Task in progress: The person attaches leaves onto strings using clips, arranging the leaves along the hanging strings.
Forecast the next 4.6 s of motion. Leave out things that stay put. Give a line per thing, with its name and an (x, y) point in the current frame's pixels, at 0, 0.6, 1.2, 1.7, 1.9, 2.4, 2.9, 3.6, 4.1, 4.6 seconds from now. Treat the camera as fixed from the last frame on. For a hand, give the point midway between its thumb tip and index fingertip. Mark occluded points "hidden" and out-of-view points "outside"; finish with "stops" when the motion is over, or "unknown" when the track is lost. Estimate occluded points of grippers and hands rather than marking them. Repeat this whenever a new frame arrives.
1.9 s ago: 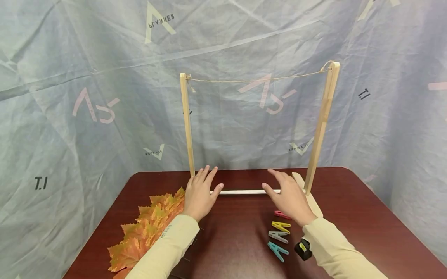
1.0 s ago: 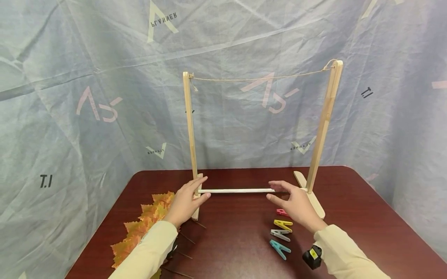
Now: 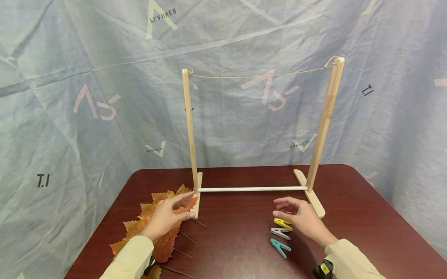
teal clothespin: (280, 247) (280, 247) (280, 247) (280, 247) (280, 247) (279, 246) (279, 248) (277, 241) (276, 229) (278, 218)
orange maple leaf: (122, 250) (122, 250) (122, 250) (122, 250) (122, 250) (122, 250) (127, 250) (130, 252) (158, 261) (166, 256)
left hand: (204, 201) (205, 223) (199, 244) (194, 263) (191, 268) (188, 270) (188, 267) (195, 254) (197, 244) (205, 229)
right hand: (280, 207) (285, 223) (287, 235) (289, 245) (290, 248) (287, 251) (289, 254) (288, 244) (284, 229) (285, 214)

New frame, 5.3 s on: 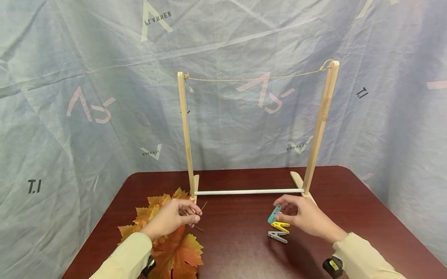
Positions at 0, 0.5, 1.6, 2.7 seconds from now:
teal clothespin: (275, 215) (269, 207) (259, 177) (249, 123)
orange maple leaf: (177, 255) (187, 240) (208, 201) (221, 162)
left hand: (209, 216) (212, 199) (222, 166) (232, 126)
right hand: (281, 211) (277, 204) (268, 175) (260, 122)

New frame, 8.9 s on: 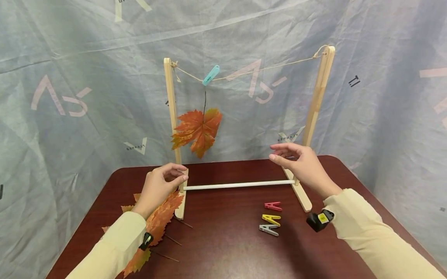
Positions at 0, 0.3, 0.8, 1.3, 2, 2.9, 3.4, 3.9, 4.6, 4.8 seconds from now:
orange maple leaf: (137, 260) (137, 260) (137, 260) (137, 260) (137, 260) (137, 260) (137, 260) (121, 238) stops
left hand: (196, 173) (193, 182) (190, 195) (189, 210) (188, 235) (182, 255) (179, 257) (179, 256) (184, 250) (185, 249)
right hand: (277, 152) (279, 162) (282, 176) (285, 189) (285, 208) (281, 226) (278, 229) (278, 231) (278, 229) (279, 226)

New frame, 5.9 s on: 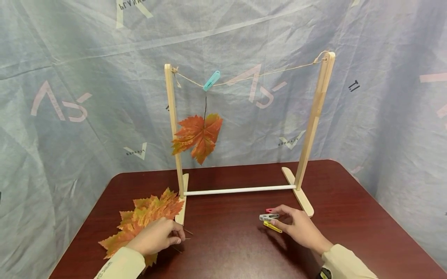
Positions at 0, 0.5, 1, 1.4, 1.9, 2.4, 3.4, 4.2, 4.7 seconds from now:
gray clothespin: (268, 217) (269, 206) (268, 196) (265, 187) (262, 174) (260, 160) (259, 146) (255, 123) (254, 105)
orange maple leaf: (122, 246) (149, 253) (161, 250) (172, 244) (184, 232) (194, 218) (212, 196) (226, 176) (234, 160)
left hand: (191, 241) (197, 231) (206, 220) (214, 211) (221, 200) (229, 187) (240, 160) (243, 134) (251, 116)
right hand: (276, 217) (277, 206) (277, 196) (274, 184) (270, 174) (270, 159) (269, 145) (268, 121) (267, 102)

